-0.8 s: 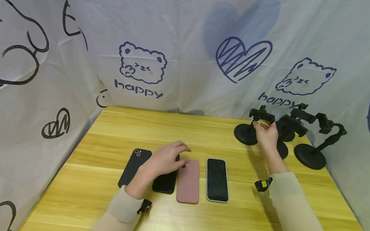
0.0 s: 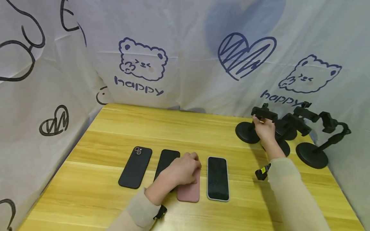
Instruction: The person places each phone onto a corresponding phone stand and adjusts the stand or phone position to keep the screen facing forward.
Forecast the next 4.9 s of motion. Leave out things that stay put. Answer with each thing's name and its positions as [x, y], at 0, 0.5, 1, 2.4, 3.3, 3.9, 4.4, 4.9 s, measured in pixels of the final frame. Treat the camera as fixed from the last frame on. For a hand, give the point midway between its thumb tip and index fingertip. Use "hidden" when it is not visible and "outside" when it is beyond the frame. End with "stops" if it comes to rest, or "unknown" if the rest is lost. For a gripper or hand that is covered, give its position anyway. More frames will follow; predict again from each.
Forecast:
black phone stand: [254, 124] [249, 123] [234, 122] [216, 122] [208, 121] [187, 117] [166, 112] [150, 109]
left hand: [197, 171] [196, 172] [197, 172] [212, 121] [205, 118] [188, 113] [168, 109] [153, 107]
right hand: [251, 116] [245, 114] [230, 114] [221, 109] [211, 110] [191, 124] [172, 124] [159, 126]

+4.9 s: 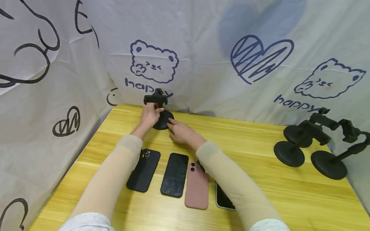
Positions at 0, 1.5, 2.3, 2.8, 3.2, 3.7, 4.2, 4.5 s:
left hand: [162, 108] [144, 99] [145, 98] [144, 96] [145, 97] [148, 111] [153, 136] [154, 147]
right hand: [167, 128] [168, 99] [165, 98] stops

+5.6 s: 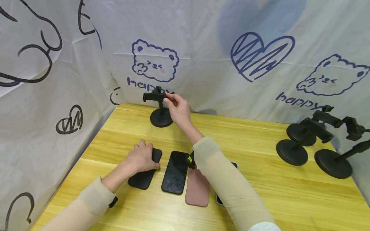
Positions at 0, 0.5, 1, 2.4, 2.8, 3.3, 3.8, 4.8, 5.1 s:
phone in black case: [145, 169] [146, 164] [153, 149] [176, 124] [179, 123] [185, 120] [188, 117] [185, 124] [185, 126]
left hand: [156, 156] [156, 149] [159, 136] [180, 121] [183, 121] [184, 121] [183, 122] [181, 132] [181, 133]
right hand: [165, 97] [166, 96] [168, 100] [186, 119] [188, 119] [195, 115] [202, 112] [199, 111] [196, 114]

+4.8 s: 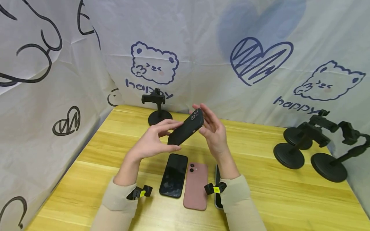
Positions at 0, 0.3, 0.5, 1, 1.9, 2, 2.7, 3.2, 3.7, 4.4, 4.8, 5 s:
left hand: [180, 135] [180, 136] [181, 136] [185, 131] [181, 127] [180, 127] [179, 128] [175, 124] [174, 123] [148, 107] [139, 98] [142, 97]
right hand: [198, 115] [196, 117] [196, 117] [199, 114] [200, 112] [200, 113] [194, 121] [198, 117] [193, 118] [190, 121] stops

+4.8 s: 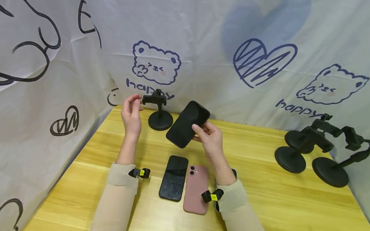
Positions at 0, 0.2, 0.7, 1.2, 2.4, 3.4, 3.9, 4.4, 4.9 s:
phone in black case: [188, 124] [188, 124] [190, 118] [188, 98] [164, 76] [161, 83] stops
right hand: [192, 123] [192, 124] [194, 117] [192, 99] [168, 78] [162, 86] stops

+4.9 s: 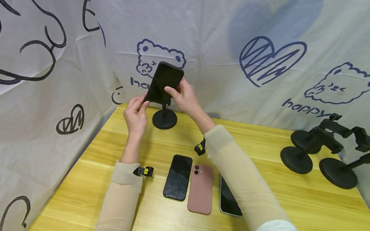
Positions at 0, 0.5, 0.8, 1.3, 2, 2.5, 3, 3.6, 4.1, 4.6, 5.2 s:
phone in black case: [164, 83] [162, 84] [159, 85] [156, 85] [156, 85] [156, 85] [156, 86] [156, 86] [156, 87] [157, 92] [157, 92]
right hand: [167, 87] [165, 87] [162, 88] [160, 85] [160, 73] [159, 75] [161, 76] [159, 76] [161, 78] [160, 82] [161, 84]

